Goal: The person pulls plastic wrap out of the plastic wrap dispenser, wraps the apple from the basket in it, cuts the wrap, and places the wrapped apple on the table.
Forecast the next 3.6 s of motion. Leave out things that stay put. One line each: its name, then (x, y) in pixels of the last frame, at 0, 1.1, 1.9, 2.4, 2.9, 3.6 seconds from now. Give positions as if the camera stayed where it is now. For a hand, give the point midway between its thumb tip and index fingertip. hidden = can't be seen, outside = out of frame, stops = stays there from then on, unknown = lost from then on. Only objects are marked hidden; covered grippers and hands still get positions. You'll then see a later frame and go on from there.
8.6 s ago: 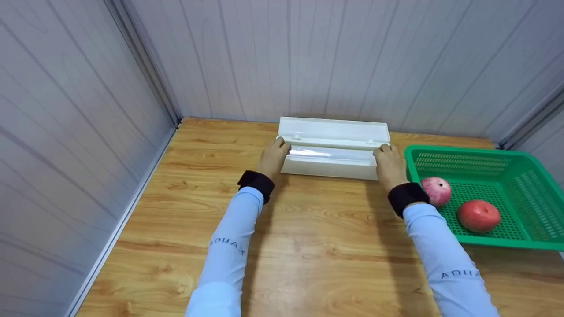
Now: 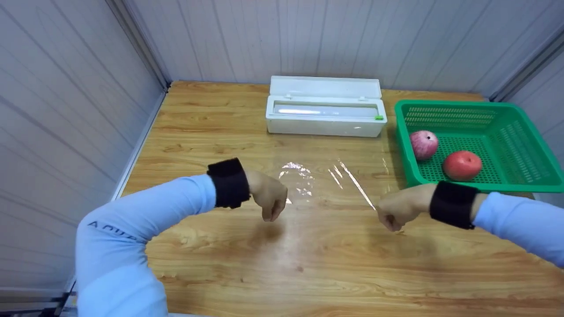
left hand: (262, 217) (263, 226) (260, 235) (278, 227) (310, 203) (306, 215)
right hand: (398, 226) (383, 231) (380, 239) (367, 233) (359, 206) (417, 133)

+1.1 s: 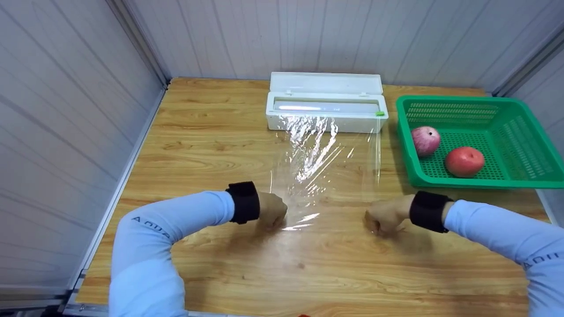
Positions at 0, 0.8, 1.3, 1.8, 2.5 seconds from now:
left hand: (263, 223) (261, 232) (279, 224) (311, 200) (306, 212)
right hand: (384, 228) (381, 236) (368, 230) (360, 203) (418, 129)

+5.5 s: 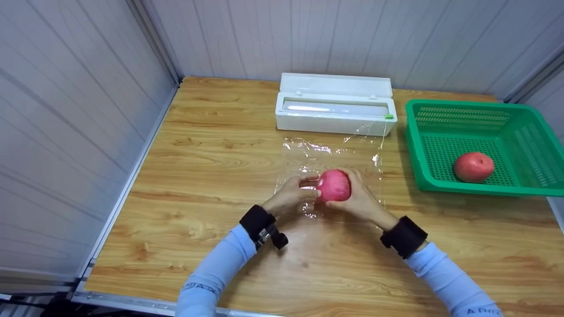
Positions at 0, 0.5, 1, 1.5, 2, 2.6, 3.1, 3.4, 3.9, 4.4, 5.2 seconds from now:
left hand: (317, 183) (316, 184) (318, 194) (317, 194) (310, 212) (308, 210) (311, 206) (307, 206) (322, 198) (324, 190) (326, 186)
right hand: (329, 186) (331, 187) (331, 197) (331, 197) (330, 194) (328, 203) (332, 204) (337, 197) (340, 193) (341, 192) (333, 188)

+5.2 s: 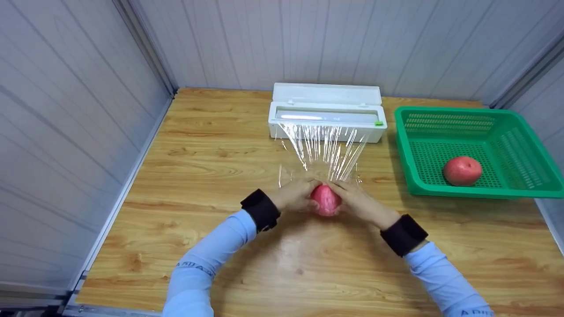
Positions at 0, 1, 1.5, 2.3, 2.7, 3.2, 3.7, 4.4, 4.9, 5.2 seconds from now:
clear plastic wrap: (324, 162) (325, 162) (325, 162) (324, 160) (323, 160) (325, 157) (325, 155) stops
pink-red apple: (326, 200) (326, 197) (325, 194) (325, 189) (326, 185) (330, 180) (330, 176) stops
left hand: (319, 192) (321, 189) (322, 186) (292, 193) (278, 178) (328, 182) (327, 174) (331, 173) (331, 171) (329, 168)
right hand: (326, 195) (363, 210) (326, 192) (325, 178) (326, 171) (328, 163) (353, 181) (373, 169) unknown

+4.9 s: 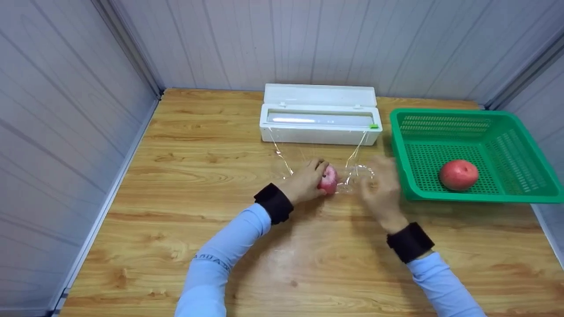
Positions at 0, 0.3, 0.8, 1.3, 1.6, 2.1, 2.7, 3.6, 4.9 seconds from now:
clear plastic wrap: (320, 157) (320, 155) (321, 152) (321, 148) (320, 146) (320, 145) (321, 143) (322, 141) (309, 144)
pink-red apple: (325, 180) (325, 177) (324, 167) (325, 165) (324, 161) (323, 157) (323, 151) stops
left hand: (325, 175) (322, 172) (322, 162) (320, 164) (319, 160) (318, 156) (318, 149) (318, 142) (274, 138)

